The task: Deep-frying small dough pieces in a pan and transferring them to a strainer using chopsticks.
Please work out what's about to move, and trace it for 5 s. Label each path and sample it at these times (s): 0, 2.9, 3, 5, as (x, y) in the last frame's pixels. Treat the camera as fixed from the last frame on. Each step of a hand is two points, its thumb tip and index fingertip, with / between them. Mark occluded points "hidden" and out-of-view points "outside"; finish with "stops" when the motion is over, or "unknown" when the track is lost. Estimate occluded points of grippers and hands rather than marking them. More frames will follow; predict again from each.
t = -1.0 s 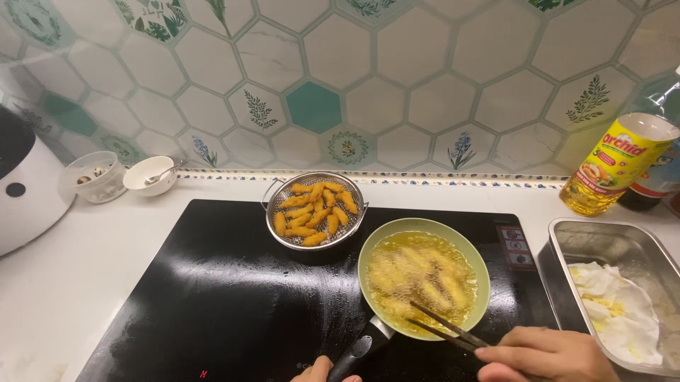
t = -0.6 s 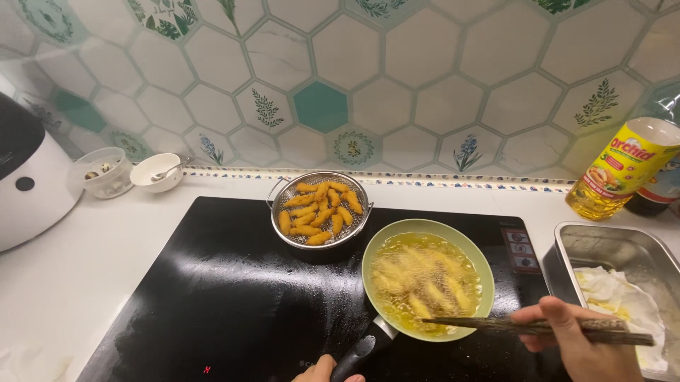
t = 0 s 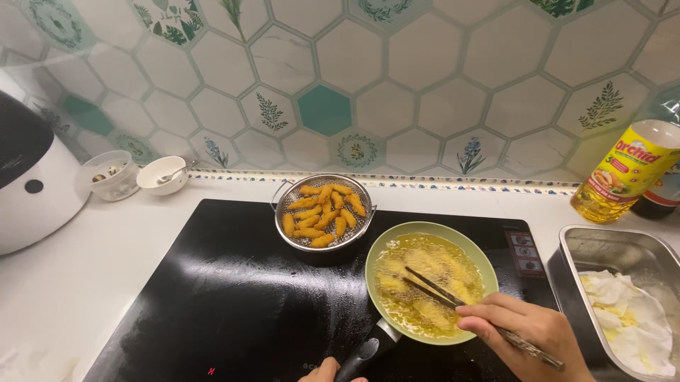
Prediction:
pair of dark chopsticks: (480, 318) (496, 305) (502, 305) (530, 296)
right hand: (465, 326)/(463, 309) (484, 311)/(482, 293) (491, 307)/(487, 290) (533, 294)/(522, 285)

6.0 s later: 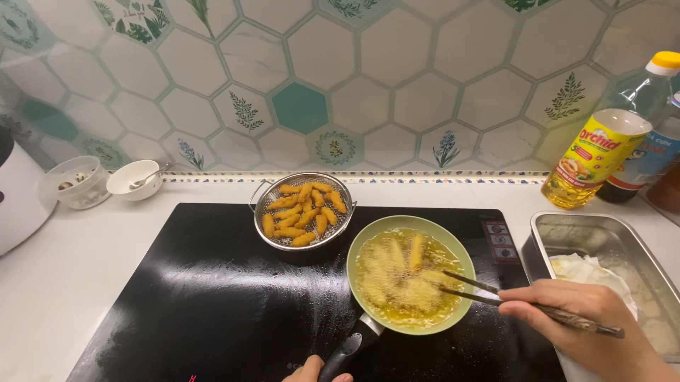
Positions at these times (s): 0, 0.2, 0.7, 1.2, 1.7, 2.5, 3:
pair of dark chopsticks: (529, 306) (540, 310) (530, 320) (488, 337) (528, 311) (501, 311) (485, 335)
right hand: (508, 311)/(509, 300) (533, 299)/(524, 298) (521, 318)/(516, 313) (489, 360)/(485, 339) (543, 289)/(520, 298) (489, 315)/(485, 302) (478, 345)/(481, 337)

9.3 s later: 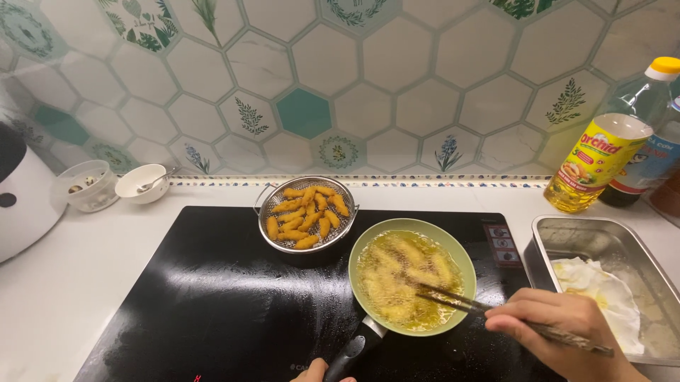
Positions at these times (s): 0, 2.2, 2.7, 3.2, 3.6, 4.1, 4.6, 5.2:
pair of dark chopsticks: (510, 318) (480, 271) (499, 259) (517, 280) (508, 287) (524, 311) (498, 332) (494, 330)
right hand: (496, 327)/(497, 320) (473, 266)/(466, 264) (494, 250)/(486, 250) (505, 268)/(501, 269) (498, 286)/(494, 278) (512, 302)/(507, 300) (479, 344)/(481, 331) (482, 341)/(476, 323)

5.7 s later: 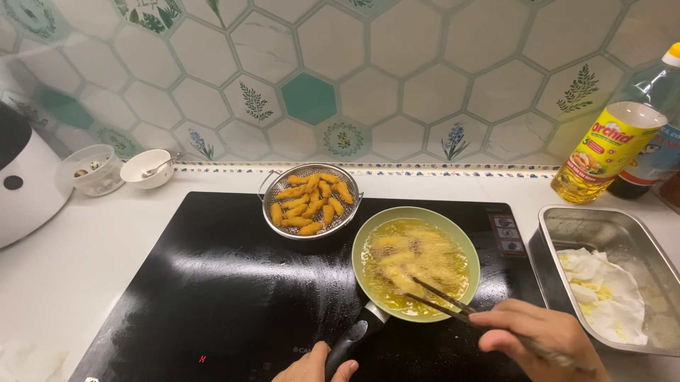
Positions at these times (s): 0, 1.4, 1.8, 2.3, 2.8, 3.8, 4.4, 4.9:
pair of dark chopsticks: (497, 329) (522, 310) (510, 316) (517, 316) (523, 317) (530, 288) (524, 280) (528, 252)
small breaded dough piece: hidden hidden hidden hidden (434, 278) (434, 264) (430, 252) (429, 260)
right hand: (485, 344)/(480, 319) (514, 298)/(504, 295) (509, 316)/(498, 305) (509, 316)/(501, 307) (518, 315)/(511, 309) (533, 281)/(517, 280) (508, 286)/(506, 271) (543, 231)/(521, 246)

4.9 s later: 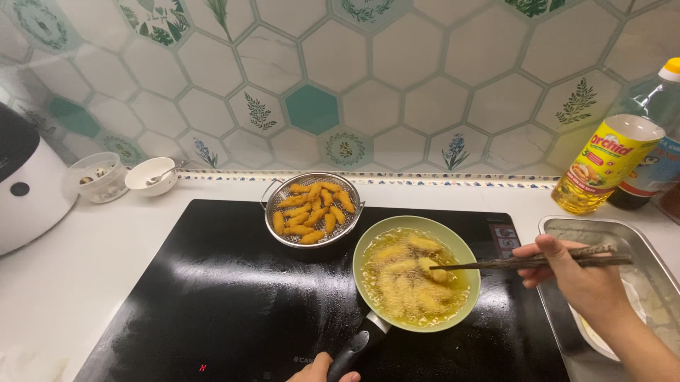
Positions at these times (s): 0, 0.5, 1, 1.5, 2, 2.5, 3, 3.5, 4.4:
pair of dark chopsticks: (529, 261) (520, 264) (523, 254) (507, 274) (477, 275) (494, 266) (446, 268) (488, 234) (495, 290)
right hand: (544, 240)/(522, 255) (508, 261)/(503, 255) (540, 229)/(518, 247) (494, 268)/(493, 265) (469, 279)/(463, 271) (501, 257)/(487, 260) (434, 288)/(425, 270) (504, 208)/(484, 228) (491, 282)/(480, 283)

